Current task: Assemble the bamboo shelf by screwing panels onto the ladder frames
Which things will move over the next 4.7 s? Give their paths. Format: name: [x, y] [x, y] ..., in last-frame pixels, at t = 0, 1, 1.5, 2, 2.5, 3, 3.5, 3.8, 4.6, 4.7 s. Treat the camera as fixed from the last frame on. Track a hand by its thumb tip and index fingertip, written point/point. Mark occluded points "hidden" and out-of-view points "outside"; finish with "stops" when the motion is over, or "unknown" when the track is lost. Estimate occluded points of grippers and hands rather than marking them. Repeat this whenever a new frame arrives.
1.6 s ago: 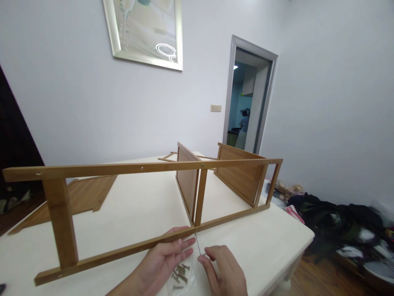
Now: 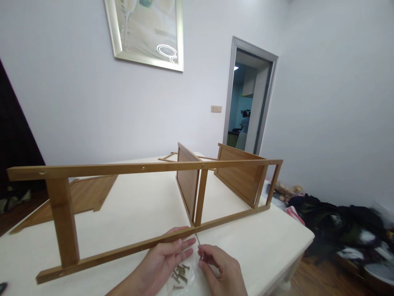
right hand: [204, 262]/[198, 249] [205, 249]/[206, 248] [206, 256]/[205, 250] [204, 254]/[205, 263] [204, 258]/[198, 253] [202, 260]/[198, 249] [203, 247]/[201, 254] [207, 241]/[203, 239] [207, 255]/[202, 252] [206, 255]/[201, 250]

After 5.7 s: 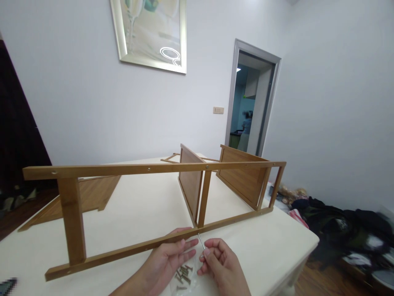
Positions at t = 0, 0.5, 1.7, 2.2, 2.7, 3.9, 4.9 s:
right hand: [206, 246]/[204, 247] [203, 260]/[204, 248] [205, 247]/[202, 256] [206, 248]/[203, 255] [208, 253]/[204, 253] [207, 254]/[203, 244] [206, 254]/[201, 254]

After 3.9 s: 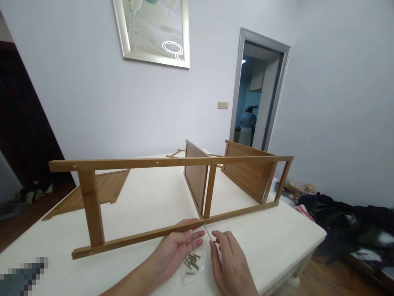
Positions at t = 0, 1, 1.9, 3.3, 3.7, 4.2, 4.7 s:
right hand: [214, 243]/[210, 234] [213, 243]/[208, 243] [211, 238]/[213, 236] [215, 245]/[207, 238] [215, 246]/[209, 237] [213, 245]/[208, 239] [210, 242]/[208, 243]

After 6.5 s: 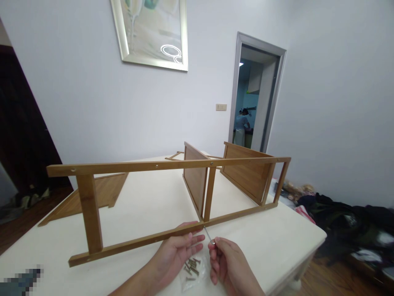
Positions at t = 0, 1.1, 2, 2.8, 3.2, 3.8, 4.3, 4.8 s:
right hand: [213, 234]/[210, 246] [213, 241]/[212, 246] [217, 248]/[208, 242] [215, 248]/[208, 236] [215, 243]/[212, 232] [209, 237]/[209, 247] [211, 238]/[210, 244] [212, 240]/[213, 243]

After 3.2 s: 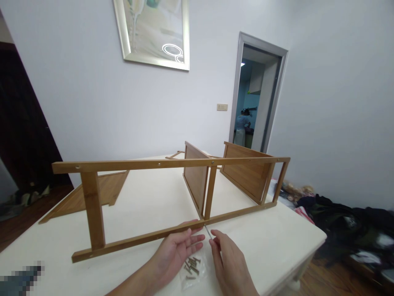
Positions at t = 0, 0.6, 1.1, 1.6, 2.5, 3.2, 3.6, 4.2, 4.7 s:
metal hex key: [209, 233] [209, 233] [209, 232] [208, 232] [204, 233] [211, 207] [212, 209] [214, 216] [214, 215]
bamboo ladder frame with attached panels: [210, 192] [210, 191] [210, 191] [211, 191] [205, 190] [199, 192] [201, 191] [202, 195] [205, 195]
left hand: [192, 230]/[197, 221] [192, 229]/[198, 221] [192, 229]/[198, 221] [192, 229]/[197, 221] [188, 220]/[192, 223] [181, 216]/[185, 222] [184, 219]/[189, 226] [174, 225]/[175, 231] [178, 224]/[179, 230]
right hand: [214, 241]/[212, 231] [209, 235]/[209, 245] [211, 237]/[210, 242] [212, 239]/[213, 241] [209, 236]/[210, 247] [217, 212]/[216, 218] [218, 214]/[217, 221] [221, 220]/[218, 225] [221, 219]/[215, 223]

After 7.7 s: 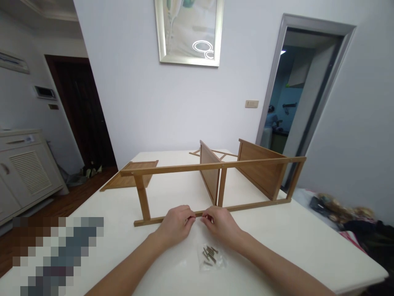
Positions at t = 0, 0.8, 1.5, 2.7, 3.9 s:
metal hex key: [199, 217] [207, 235] stops
loose bamboo shelf panel: [134, 175] [134, 175] [134, 175] [134, 175] [162, 184]
left hand: [192, 217]/[196, 222] [200, 235]/[204, 239] [187, 212]/[191, 216] [166, 181]/[150, 183] [189, 204]/[193, 203]
right hand: [204, 216]/[203, 220] [217, 224]/[213, 229] [219, 218]/[216, 223] [221, 226]/[218, 231] [199, 200]/[191, 196]

